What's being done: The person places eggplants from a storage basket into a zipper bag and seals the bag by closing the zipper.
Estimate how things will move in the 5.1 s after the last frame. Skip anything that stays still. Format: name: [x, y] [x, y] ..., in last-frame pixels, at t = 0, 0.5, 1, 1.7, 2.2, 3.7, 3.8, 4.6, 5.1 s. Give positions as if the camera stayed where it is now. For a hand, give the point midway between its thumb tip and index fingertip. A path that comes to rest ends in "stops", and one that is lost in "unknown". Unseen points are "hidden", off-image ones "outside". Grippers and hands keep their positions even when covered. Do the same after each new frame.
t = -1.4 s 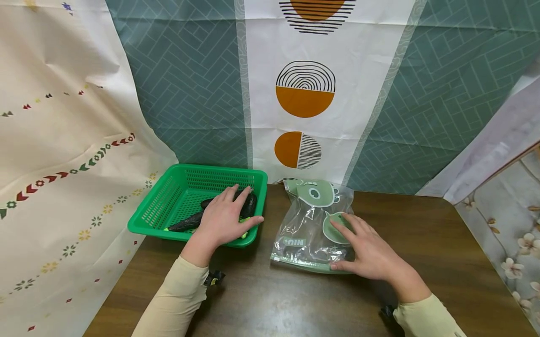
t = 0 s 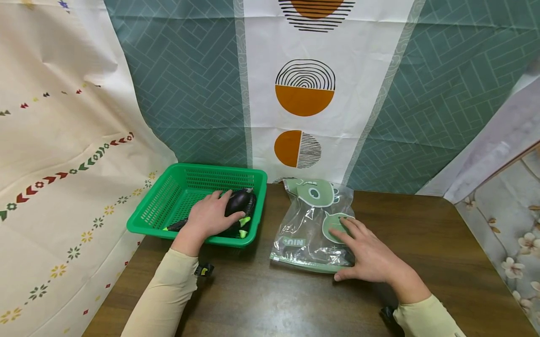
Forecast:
large purple eggplant: [228, 209] [228, 209] [228, 209] [228, 209] [231, 208] [231, 207] [231, 207] [231, 199] [234, 193]
left hand: [234, 203] [232, 205] [232, 207] [231, 208] [229, 209] [227, 210] [227, 209] [226, 197] [227, 191]

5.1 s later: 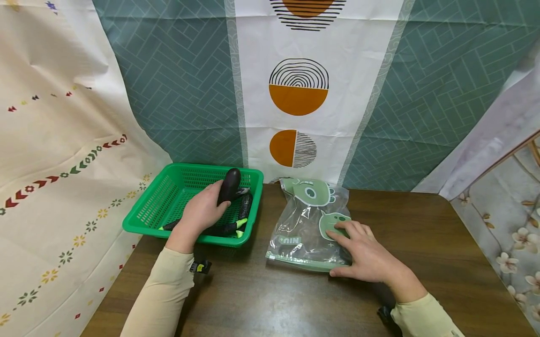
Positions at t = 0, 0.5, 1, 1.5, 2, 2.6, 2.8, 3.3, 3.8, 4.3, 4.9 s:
large purple eggplant: [225, 194] [227, 190] [228, 186] [232, 184] [234, 182] [232, 180] [234, 181] [245, 187] [259, 195] [271, 203] [279, 212]
left hand: [223, 192] [224, 188] [225, 185] [227, 182] [230, 180] [228, 177] [229, 178] [241, 183] [256, 191] [269, 199] [276, 207]

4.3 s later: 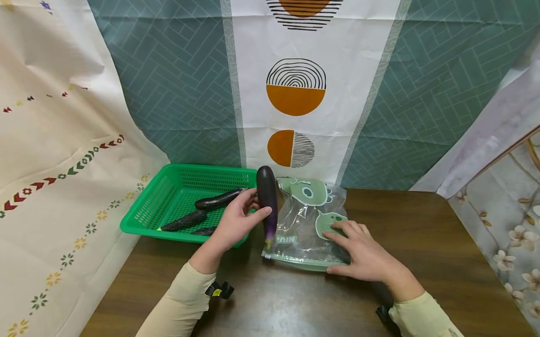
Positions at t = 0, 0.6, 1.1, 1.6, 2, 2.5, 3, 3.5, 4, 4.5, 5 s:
large purple eggplant: [268, 203] [276, 212] [284, 222] [290, 236] [294, 245] [296, 252] [297, 258] [295, 261] [294, 265] [291, 263] [288, 260]
left hand: [267, 200] [274, 207] [285, 220] [293, 235] [298, 244] [300, 253] [299, 260] [298, 264] [298, 269] [296, 266] [292, 260]

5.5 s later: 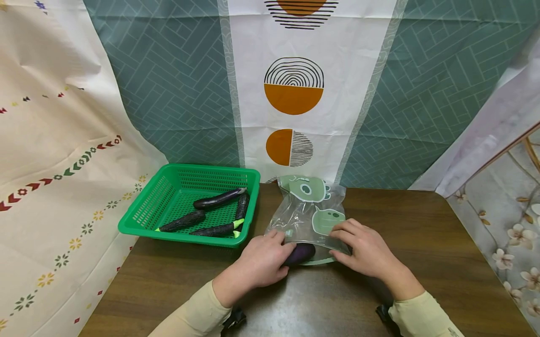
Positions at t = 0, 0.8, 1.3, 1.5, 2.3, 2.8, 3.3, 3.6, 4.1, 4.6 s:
large purple eggplant: [284, 258] [282, 256] [283, 255] [283, 256] [289, 258] [292, 259] [296, 255] [300, 246] [301, 239] [304, 238]
left hand: [288, 257] [284, 251] [277, 258] [278, 259] [274, 272] [271, 277] [276, 276] [279, 272] [281, 268] [280, 266]

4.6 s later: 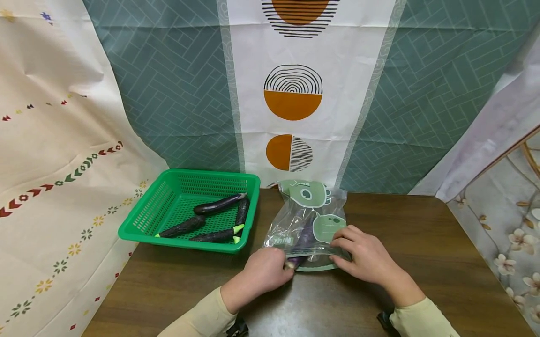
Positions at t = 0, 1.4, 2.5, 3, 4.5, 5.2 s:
large purple eggplant: [304, 242] [309, 236] [310, 233] stops
left hand: [280, 271] [292, 267] [293, 266] [292, 265] [291, 248] [266, 212]

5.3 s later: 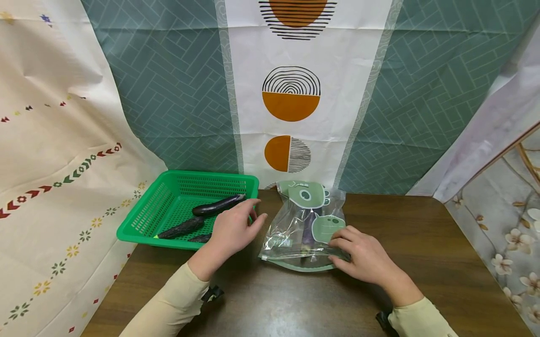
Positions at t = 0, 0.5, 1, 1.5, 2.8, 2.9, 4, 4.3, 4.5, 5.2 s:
small dark eggplant: [181, 228] [181, 228] [181, 228] hidden [179, 228] [180, 228] [181, 228] [182, 228] [182, 227] [188, 216]
left hand: [260, 209] [238, 201] [217, 197] [203, 201] [189, 219] [189, 220] [177, 230] [178, 232] [180, 232] [191, 217]

